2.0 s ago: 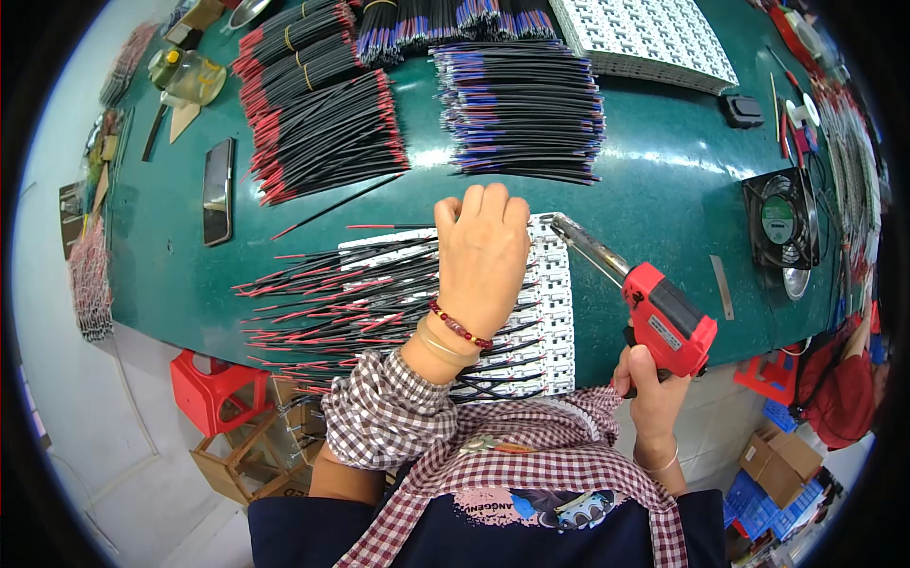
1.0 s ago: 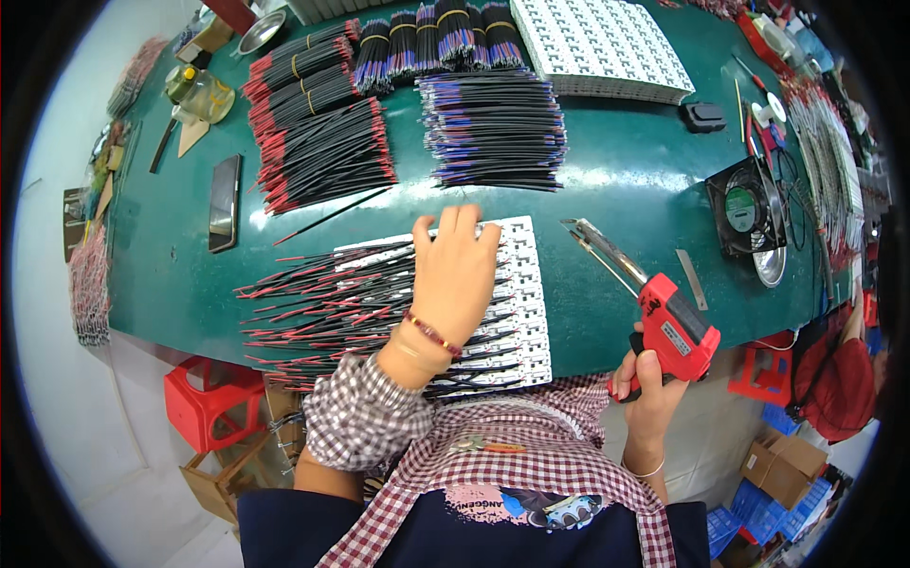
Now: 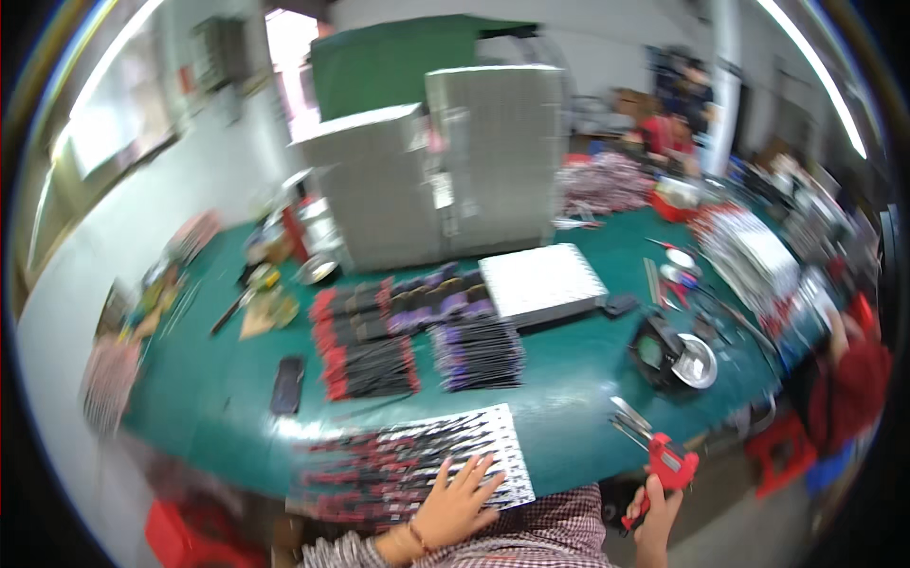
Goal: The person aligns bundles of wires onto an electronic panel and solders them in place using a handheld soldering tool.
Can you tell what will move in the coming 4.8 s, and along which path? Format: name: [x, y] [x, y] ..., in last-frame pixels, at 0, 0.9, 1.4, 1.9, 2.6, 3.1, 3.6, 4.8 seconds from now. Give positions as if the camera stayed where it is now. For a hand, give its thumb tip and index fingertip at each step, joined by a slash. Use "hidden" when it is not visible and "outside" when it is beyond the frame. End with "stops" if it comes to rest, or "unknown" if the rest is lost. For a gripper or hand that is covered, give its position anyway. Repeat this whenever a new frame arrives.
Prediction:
red soldering gun: [668, 460] [692, 461] [715, 484] [745, 484] [758, 480] hidden hidden [739, 428]
white circuit panel with wires: [434, 463] [437, 463] [405, 486] [468, 459] [513, 445] stops
handful of blue-tipped black wires: hidden hidden hidden hidden hidden hidden [485, 341] [398, 394]
left hand: [493, 514]/[501, 474] [434, 515]/[441, 507] [396, 530]/[384, 511] [424, 427]/[436, 388] [521, 494]/[537, 446] [504, 386]/[507, 358] [502, 355]/[496, 344] [402, 373]/[408, 374]
right hand: [653, 477]/[649, 470] [677, 478]/[669, 470] [700, 495]/[693, 487] [725, 495]/[720, 480] [741, 492]/[737, 476] unknown

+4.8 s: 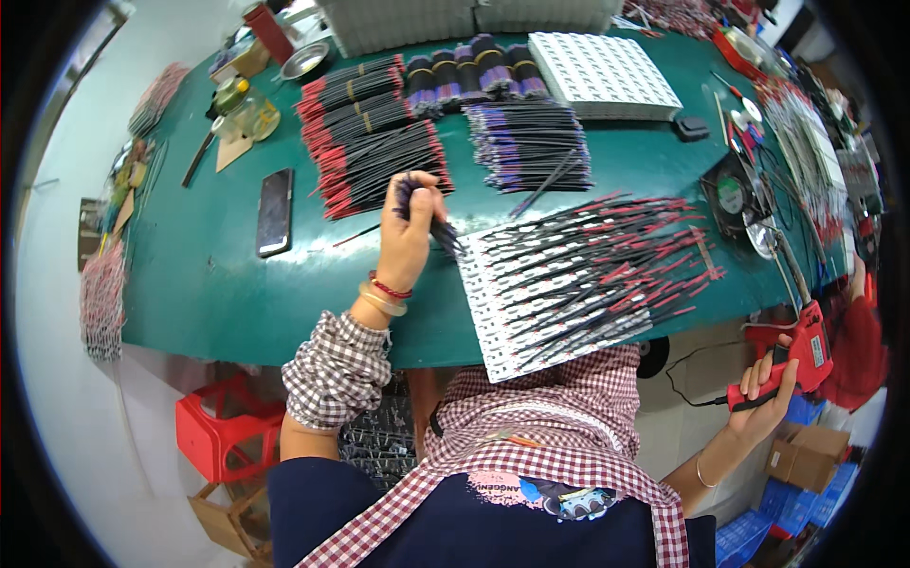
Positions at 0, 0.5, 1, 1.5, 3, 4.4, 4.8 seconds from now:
red soldering gun: [808, 345] [770, 311] [599, 303] [566, 299] [574, 317] [581, 313] [573, 316]
handful of blue-tipped black wires: [424, 213] [420, 200] [425, 242] [438, 243] stops
left hand: [429, 183]/[436, 182] [435, 190]/[435, 190] [442, 250]/[427, 252] [449, 249]/[436, 251] stops
right hand: [795, 363]/[786, 335] [759, 340]/[740, 309] [581, 335]/[576, 341] [545, 327]/[543, 352] [554, 343]/[555, 363] [553, 340]/[552, 347] [549, 340]/[548, 365]

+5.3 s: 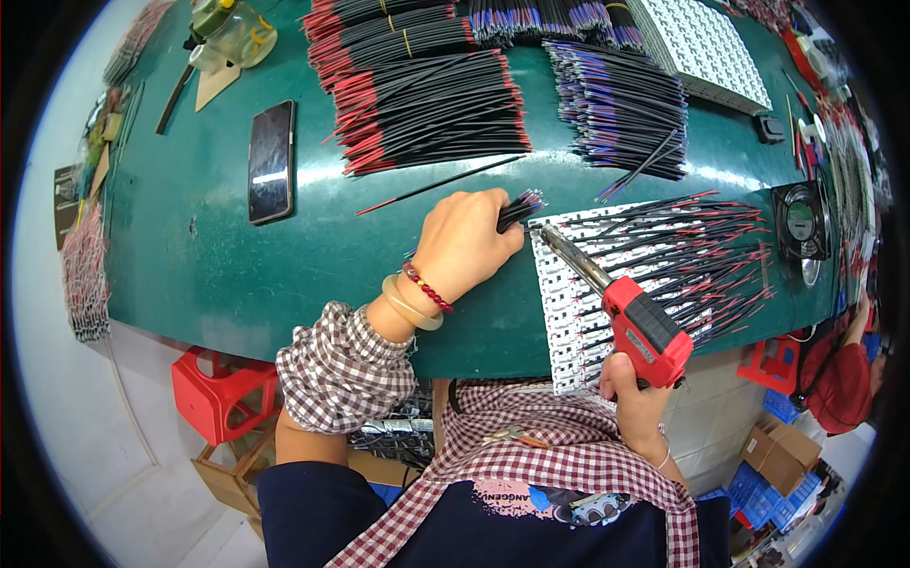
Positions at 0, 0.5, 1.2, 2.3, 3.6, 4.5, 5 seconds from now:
red soldering gun: [643, 325] [654, 333] [645, 329] [691, 347] [646, 340] stops
handful of blue-tipped black wires: [500, 216] [501, 216] [500, 220] [477, 194] [501, 240] stops
left hand: [514, 226]/[494, 220] [514, 225]/[493, 221] [516, 228]/[505, 222] [489, 199]/[480, 189] [518, 244]/[499, 239] stops
right hand: [619, 353]/[612, 378] [623, 362]/[623, 342] [619, 355]/[613, 378] [658, 378]/[659, 346] [621, 367]/[614, 383] stops

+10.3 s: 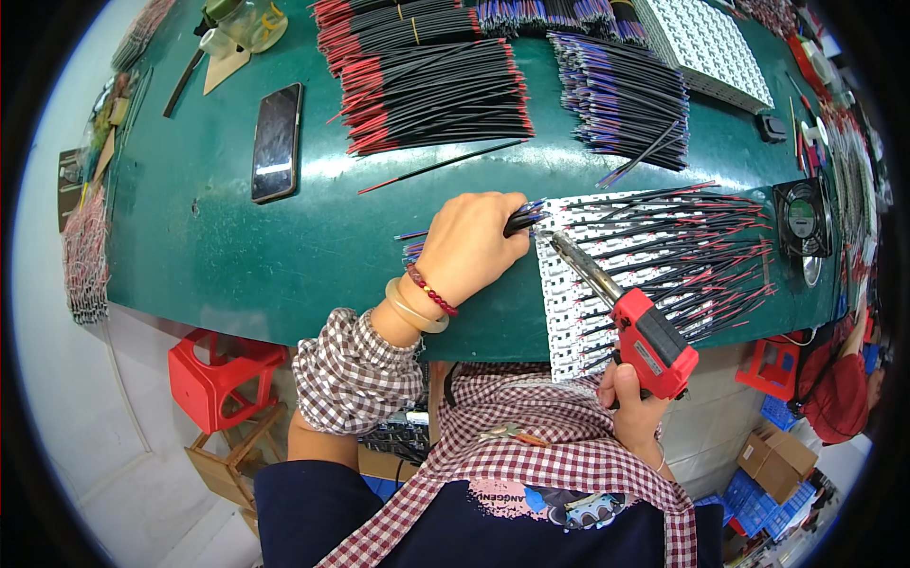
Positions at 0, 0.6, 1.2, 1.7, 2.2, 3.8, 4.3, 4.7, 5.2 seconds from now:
right hand: [622, 362]/[610, 385] [624, 367]/[617, 360] [615, 365]/[609, 374] [617, 367]/[612, 378] stops

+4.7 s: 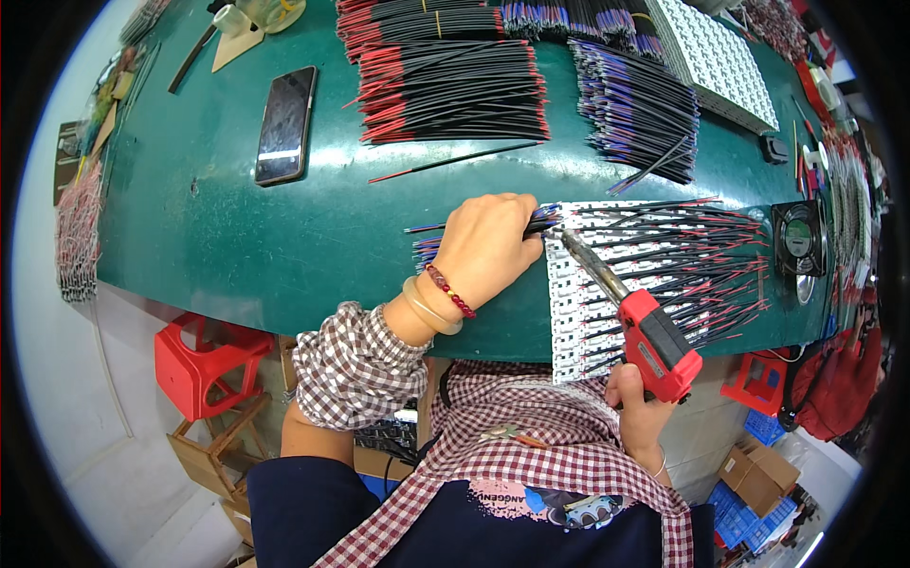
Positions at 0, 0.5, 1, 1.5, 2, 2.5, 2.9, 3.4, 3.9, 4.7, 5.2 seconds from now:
red soldering gun: [657, 339] [653, 342] [646, 341] [663, 348] [643, 339] [645, 342] [675, 345] [696, 329] [713, 339] [763, 325] [769, 348]
white circuit panel with wires: [634, 285] [634, 285] [634, 285] [634, 285] [634, 285] [634, 285] [634, 285] [634, 285] [634, 285] [634, 285] [640, 305]
handful of blue-tipped black wires: [509, 229] [509, 228] [511, 228] [510, 228] [511, 226] [511, 230] [512, 225] [509, 235] [525, 198] [480, 237] [572, 249]
right hand: [627, 365]/[620, 376] [623, 364]/[616, 381] [617, 363]/[615, 376] [630, 369]/[622, 379] [615, 365]/[612, 382] [617, 368]/[612, 386] [642, 366]/[641, 355] [667, 343]/[653, 360] [685, 350]/[671, 366] [740, 339]/[736, 325] [745, 358]/[735, 344]

